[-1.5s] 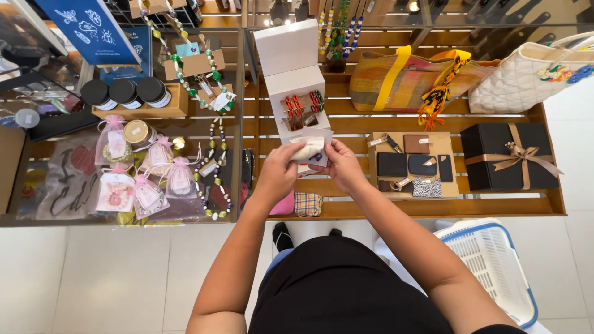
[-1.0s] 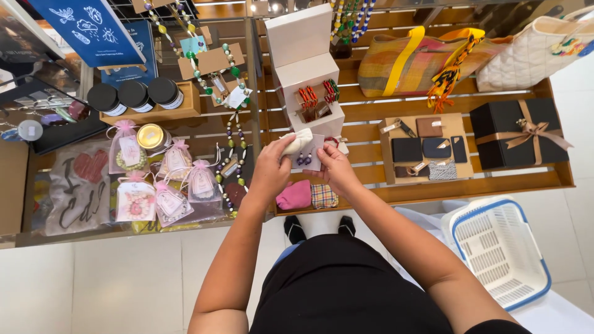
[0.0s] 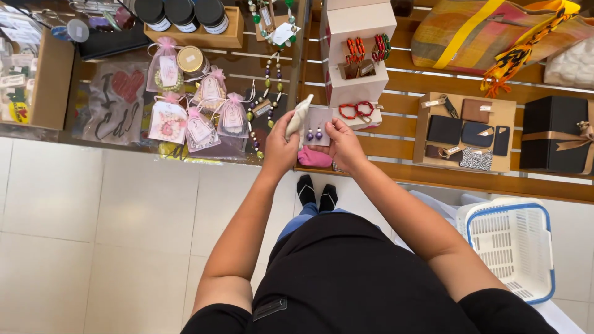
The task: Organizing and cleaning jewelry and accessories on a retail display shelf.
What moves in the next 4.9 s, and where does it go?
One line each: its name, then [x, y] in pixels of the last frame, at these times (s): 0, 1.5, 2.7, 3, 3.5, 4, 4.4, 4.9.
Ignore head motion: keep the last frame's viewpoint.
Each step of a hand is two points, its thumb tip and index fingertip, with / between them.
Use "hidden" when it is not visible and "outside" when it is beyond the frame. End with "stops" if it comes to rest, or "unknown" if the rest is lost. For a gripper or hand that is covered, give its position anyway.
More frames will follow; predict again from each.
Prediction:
white cleaning cloth: [299, 117] [223, 140] [235, 137] [234, 137] [228, 146] [236, 142] [232, 144] [225, 136]
card with purple bead earrings: [317, 127] [254, 154] [251, 147] stops
green, purple and white beaded necklace: [265, 107] [265, 107] [265, 107] [265, 107] [276, 111] [274, 114] [270, 121] [236, 133]
left hand: [297, 135]/[298, 113] [227, 149]/[223, 134] [239, 144]/[236, 131] [239, 142]/[233, 130] [233, 151]/[227, 140] [241, 149]/[235, 137] [237, 149]/[231, 137] [230, 141]/[223, 129]
right hand: [328, 122]/[323, 119] [267, 154]/[266, 149] [301, 95]/[305, 92] [298, 75]/[300, 73] [289, 67]/[295, 64] [284, 69]/[289, 63] [282, 66]/[282, 65] [273, 79]/[272, 79]

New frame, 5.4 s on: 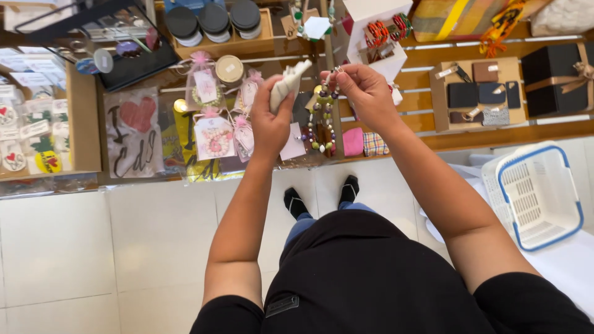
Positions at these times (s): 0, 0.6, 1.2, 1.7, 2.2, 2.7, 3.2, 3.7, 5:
white cleaning cloth: [288, 85] [334, 65] [424, 96] [547, 150] [506, 135] [475, 170] [466, 150] [444, 100] [523, 40]
green, purple and white beaded necklace: [322, 113] [353, 122] [564, 152] outside outside outside [533, 102] [467, 79] [553, 3]
left hand: [294, 94]/[286, 79] [336, 80]/[337, 50] [421, 104]/[421, 81] [520, 163]/[562, 156] [501, 147]/[529, 117] [459, 175]/[477, 155] [464, 154]/[471, 137] [445, 106]/[443, 82] [509, 58]/[537, 44]
right hand: [337, 72]/[330, 73] [371, 57]/[361, 61] [528, 77]/[511, 81] [581, 93]/[561, 93] outside outside [565, 41]/[564, 23] [486, 47]/[477, 44] [517, 12]/[502, 0]

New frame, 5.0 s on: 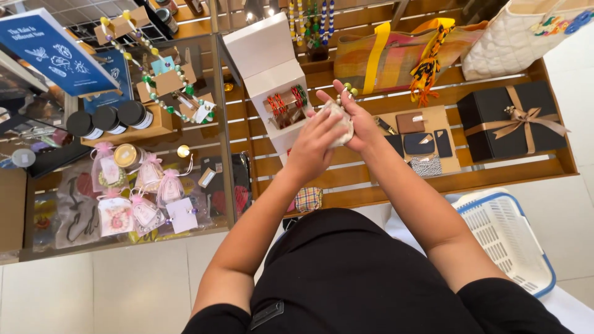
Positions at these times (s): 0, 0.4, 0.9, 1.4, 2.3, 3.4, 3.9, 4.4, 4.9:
white cleaning cloth: [338, 124] [289, 140] [300, 158] [264, 146] [276, 103] [242, 49] [251, 69] [250, 82] [255, 92]
green, purple and white beaded necklace: [345, 96] [331, 111] [304, 127] [294, 116] [291, 69] [252, 23] [262, 51] [256, 53] [254, 51]
left hand: [333, 139]/[348, 129] [288, 140]/[283, 130] [291, 148]/[293, 142] [261, 157]/[263, 146] [280, 83]/[280, 71] [223, 24]/[224, 20] [237, 45]/[237, 42] [238, 61]/[237, 60] [244, 71]/[241, 72]
right hand: [345, 93]/[335, 82] [347, 82]/[338, 70] [318, 94]/[310, 81] [308, 94]/[305, 81] [289, 54]/[280, 54] [251, 8]/[244, 9] [262, 33]/[263, 38] [267, 41]/[268, 33] [270, 43]/[265, 27]

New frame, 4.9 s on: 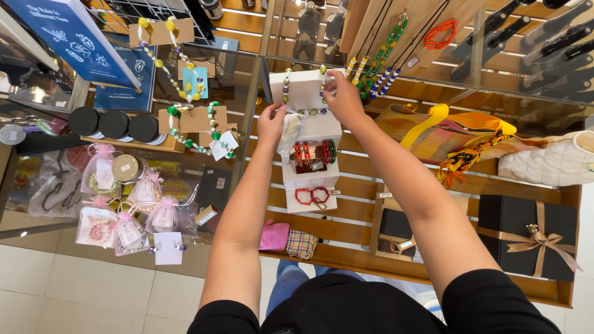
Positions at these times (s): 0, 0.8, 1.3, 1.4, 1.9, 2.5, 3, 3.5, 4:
white cleaning cloth: [290, 132] [297, 142] [295, 141] [296, 141] [298, 143] hidden hidden hidden hidden
left hand: [286, 108]/[282, 104] [298, 115]/[294, 112] [294, 112]/[290, 108] [300, 114]/[290, 107] [300, 122]/[297, 109] [304, 119]/[303, 118] [294, 85]/[293, 73] [291, 93]/[288, 87] [290, 80]/[290, 65]
right hand: [325, 94]/[327, 75] [325, 110]/[327, 107] [324, 118]/[331, 110] [323, 119]/[331, 109] [327, 118]/[331, 111] [332, 107]/[325, 104] [326, 79]/[324, 68] stops

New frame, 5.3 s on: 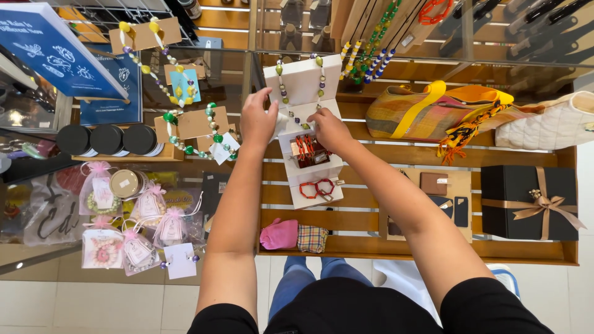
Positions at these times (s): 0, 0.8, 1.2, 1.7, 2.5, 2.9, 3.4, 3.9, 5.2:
white cleaning cloth: [279, 125] [287, 131] [290, 133] [291, 202] [295, 218] [296, 214] [308, 258] [288, 293] [149, 251]
small brown clip with white label: [210, 223] [210, 223] [210, 223] [210, 223] [210, 223] [210, 223] [210, 223] [210, 223] [220, 201]
left hand: [275, 103]/[272, 90] [277, 79]/[279, 65] [287, 112]/[285, 96] [295, 187]/[293, 173] [300, 203]/[302, 190] [294, 193]/[297, 185] [316, 253]/[305, 231] [293, 288]/[284, 271] [149, 255]/[142, 241]
right hand: [319, 127]/[310, 123] [323, 71]/[318, 62] [308, 117]/[304, 113] [315, 129]/[307, 118] [314, 139]/[305, 133] [304, 178]/[305, 174] [309, 256]/[311, 227] [301, 283]/[303, 255] [216, 212]/[213, 203]

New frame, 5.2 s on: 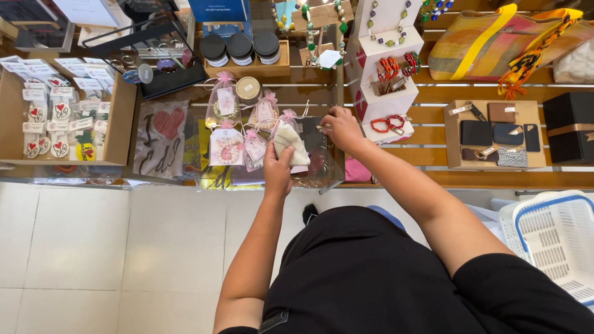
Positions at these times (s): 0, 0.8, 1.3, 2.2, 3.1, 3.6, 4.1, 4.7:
white cleaning cloth: [291, 145] [390, 135] [482, 143] [483, 137] [413, 85] [406, 71] [454, 58] [460, 73]
small brown clip with white label: [325, 127] [393, 137] [423, 141] [478, 148] [430, 99] [435, 84] [458, 70] [461, 59]
left hand: [292, 147]/[284, 136] [384, 142]/[400, 136] [465, 149]/[492, 142] [469, 148]/[491, 130] [411, 92]/[411, 73] [409, 76]/[401, 61] [445, 72]/[459, 49] [448, 82]/[466, 66]
right hand: [325, 133]/[323, 125] [388, 140]/[383, 131] [457, 157]/[456, 146] [484, 151]/[479, 143] [436, 103]/[436, 98] [441, 91]/[438, 85] [459, 77]/[451, 81] [466, 61]/[450, 66]

